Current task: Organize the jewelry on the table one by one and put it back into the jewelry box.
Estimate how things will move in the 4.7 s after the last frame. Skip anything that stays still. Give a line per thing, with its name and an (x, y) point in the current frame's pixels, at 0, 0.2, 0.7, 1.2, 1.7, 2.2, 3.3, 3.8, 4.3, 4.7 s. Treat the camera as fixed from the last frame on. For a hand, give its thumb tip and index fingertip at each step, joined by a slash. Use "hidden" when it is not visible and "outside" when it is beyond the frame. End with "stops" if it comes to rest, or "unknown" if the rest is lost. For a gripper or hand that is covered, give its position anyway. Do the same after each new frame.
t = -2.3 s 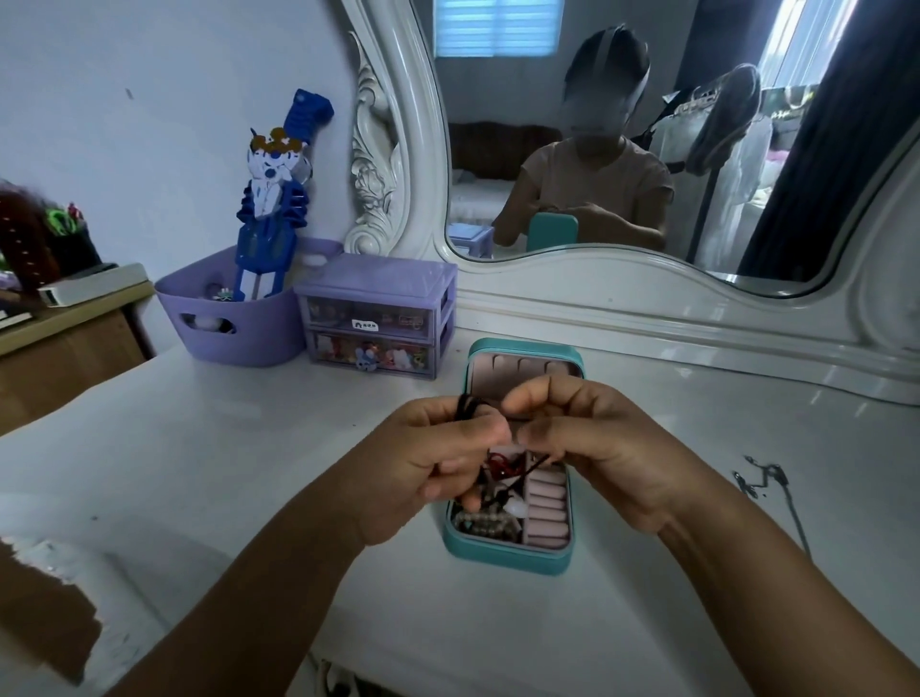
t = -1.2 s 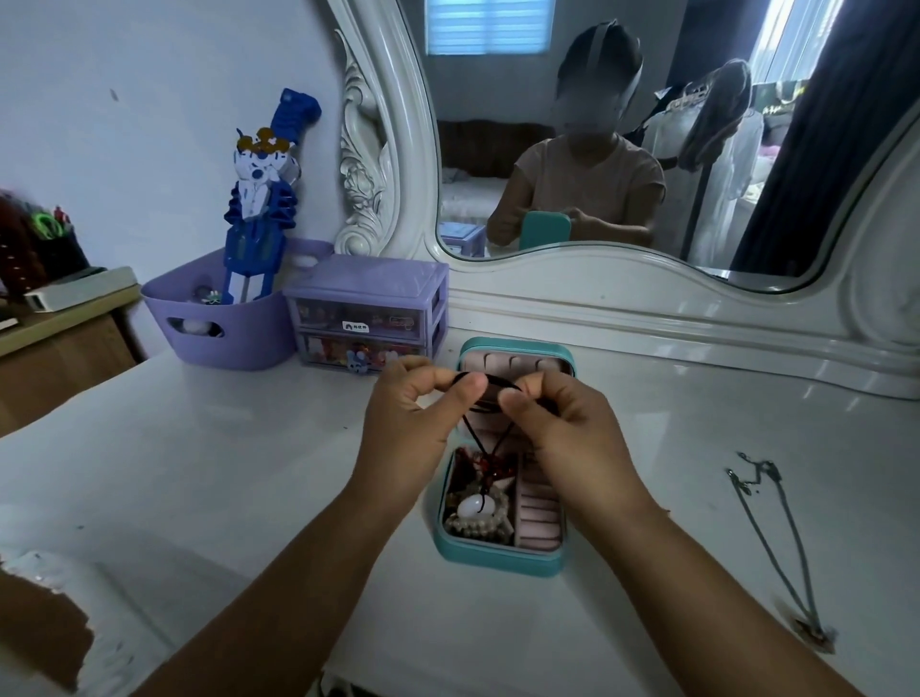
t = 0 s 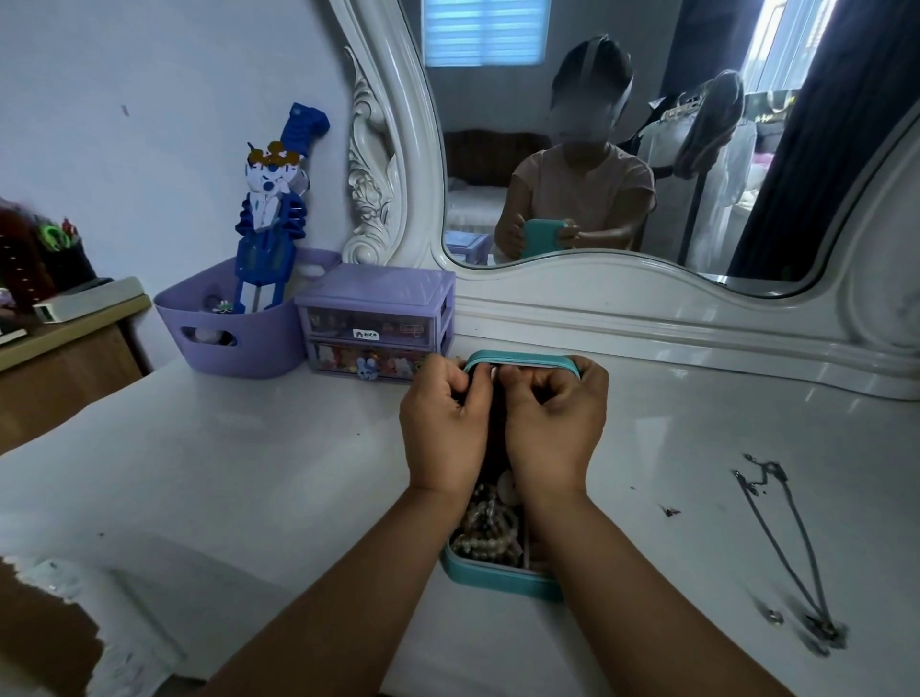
black cord necklace with white pendant: (496, 424) (495, 425) (497, 414) (494, 407) (492, 403) stops
left hand: (479, 362)/(462, 390) (484, 367)/(461, 402) (479, 380)/(470, 427) (524, 475)/(506, 466) (516, 444)/(503, 440) (517, 440)/(503, 451) (527, 420)/(516, 421) (506, 428)/(520, 412) (467, 413)/(479, 396) (625, 448)/(634, 443)
right hand: (501, 362)/(505, 371) (505, 372)/(512, 391) (508, 421)/(526, 443) (511, 488)/(503, 480) (533, 442)/(510, 419) (541, 430)/(520, 434) (516, 438)/(507, 435) (535, 435)/(517, 421) (725, 438)/(714, 433) (757, 532)/(778, 545)

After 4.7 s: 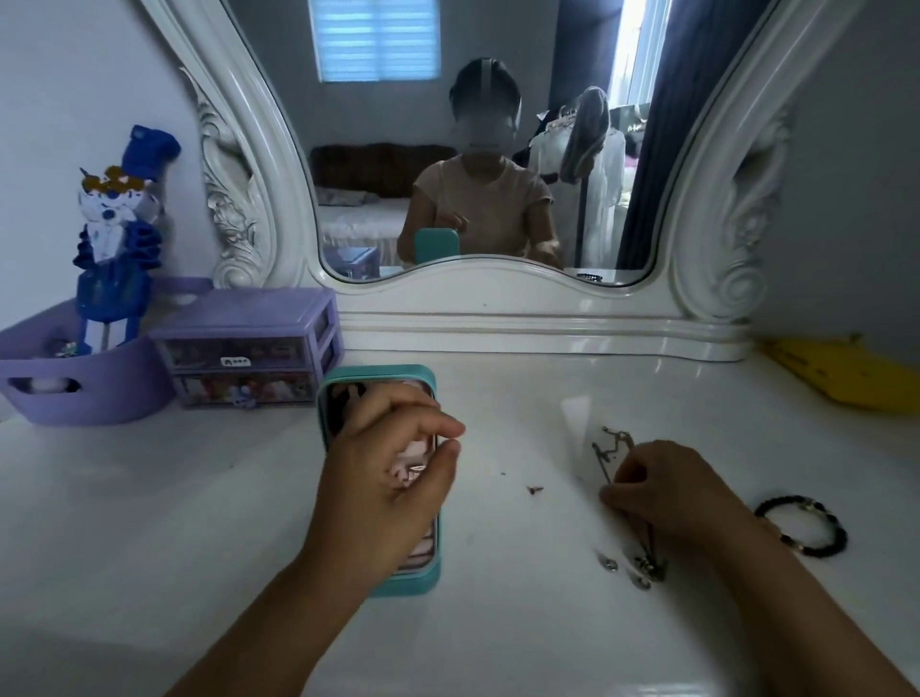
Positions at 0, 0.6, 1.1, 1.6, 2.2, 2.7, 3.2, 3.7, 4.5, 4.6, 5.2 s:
black and gold bead bracelet: (801, 526) (801, 526) (801, 526) (801, 526) (801, 526) (801, 526) (801, 526) (793, 521) (477, 503) (429, 496) (365, 473)
silver chain necklace: (628, 496) (629, 498) (631, 499) (633, 515) (620, 459) (629, 510) (612, 494) stops
left hand: (453, 438)/(462, 432) (645, 571)/(632, 520) (588, 509)/(578, 505) (535, 465)/(552, 438) (422, 498)/(437, 478) (414, 516)/(427, 504) (406, 498)/(435, 486) (673, 503)/(672, 507) (476, 476)/(487, 481) (432, 478)/(439, 469) (381, 493)/(367, 422)
right hand: (605, 494)/(625, 501) (611, 519)/(657, 517) (621, 503)/(666, 509) (585, 478)/(608, 491) (497, 485)/(509, 499) (597, 442)/(616, 464) (674, 470)/(688, 489) (785, 540)/(773, 538) (489, 472)/(489, 475) (450, 482)/(444, 475) (391, 474)/(357, 475)

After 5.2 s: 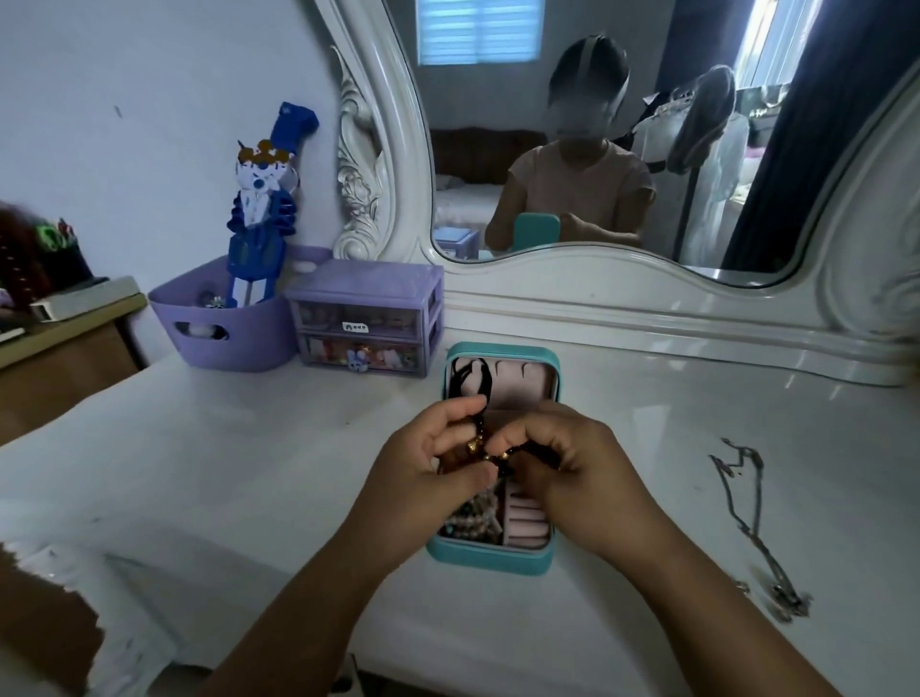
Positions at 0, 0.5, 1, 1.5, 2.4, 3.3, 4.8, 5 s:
silver chain necklace: (755, 525) (755, 525) (755, 525) (755, 525) (755, 525) (778, 517) (898, 530) (898, 530)
left hand: (500, 470)/(494, 399) (485, 466)/(491, 412) (487, 457)/(491, 439) (478, 458)/(485, 456) (768, 596)/(765, 538) (789, 561)/(799, 573) outside outside
right hand: (511, 452)/(481, 449) (486, 461)/(474, 418) (491, 449)/(479, 445) (488, 460)/(480, 468) (807, 555)/(793, 559) (869, 557)/(861, 546) outside outside

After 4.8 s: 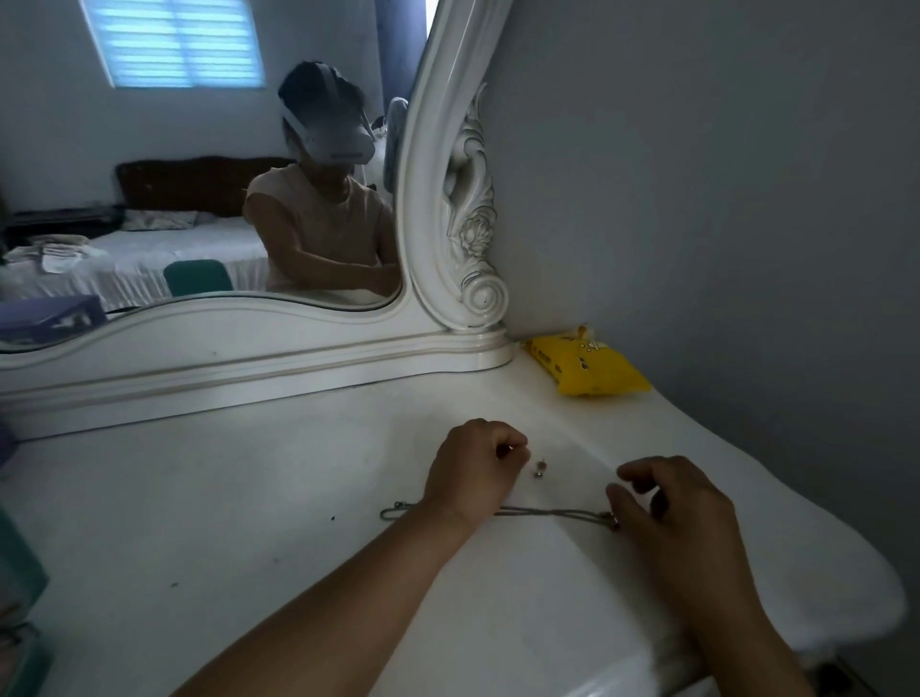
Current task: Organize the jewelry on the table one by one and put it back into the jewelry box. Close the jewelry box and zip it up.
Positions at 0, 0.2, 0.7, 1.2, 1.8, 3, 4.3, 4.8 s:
teal jewelry box: (17, 604) (17, 604) (17, 604) outside outside (211, 606) (197, 574) (193, 563)
left hand: (524, 441)/(528, 433) (487, 447)/(491, 433) outside outside outside outside/(104, 571) (62, 670)/(62, 653) (62, 638)/outside
right hand: (607, 493)/(613, 476) (529, 498)/(534, 480) (39, 639)/(63, 578) outside outside (166, 682)/(177, 689) (54, 692)/(133, 485) (32, 669)/(152, 474)

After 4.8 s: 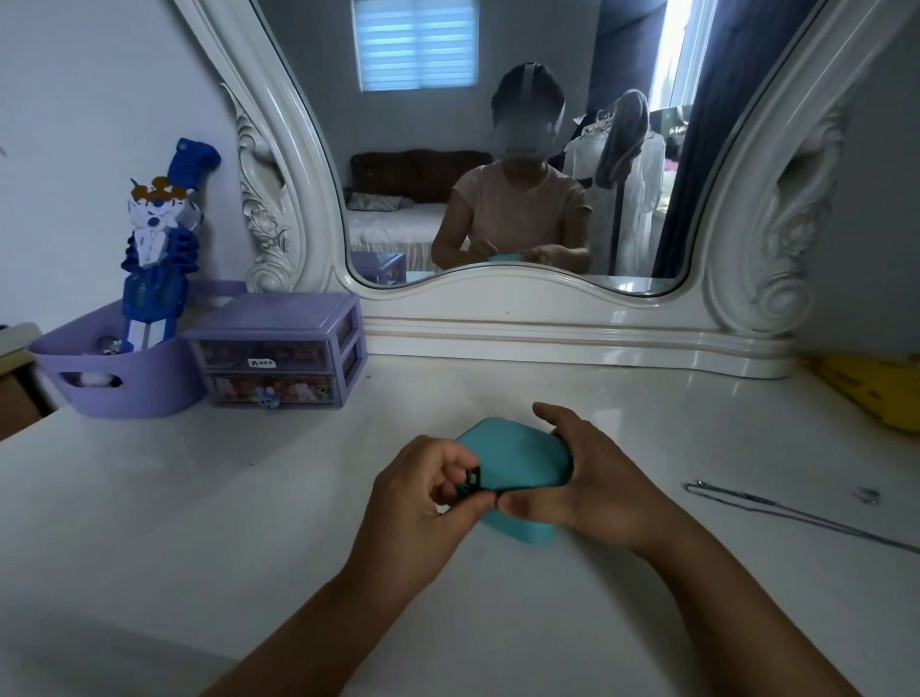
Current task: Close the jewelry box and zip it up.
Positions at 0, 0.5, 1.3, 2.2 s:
teal jewelry box: (515, 477) (500, 475) (510, 535) (513, 497)
left hand: (490, 495)/(478, 473) (467, 493)/(453, 478) (435, 489)/(430, 493) (499, 571)/(490, 429)
right hand: (497, 507)/(528, 396) (481, 512)/(521, 396) (539, 599)/(499, 429) (540, 568)/(539, 399)

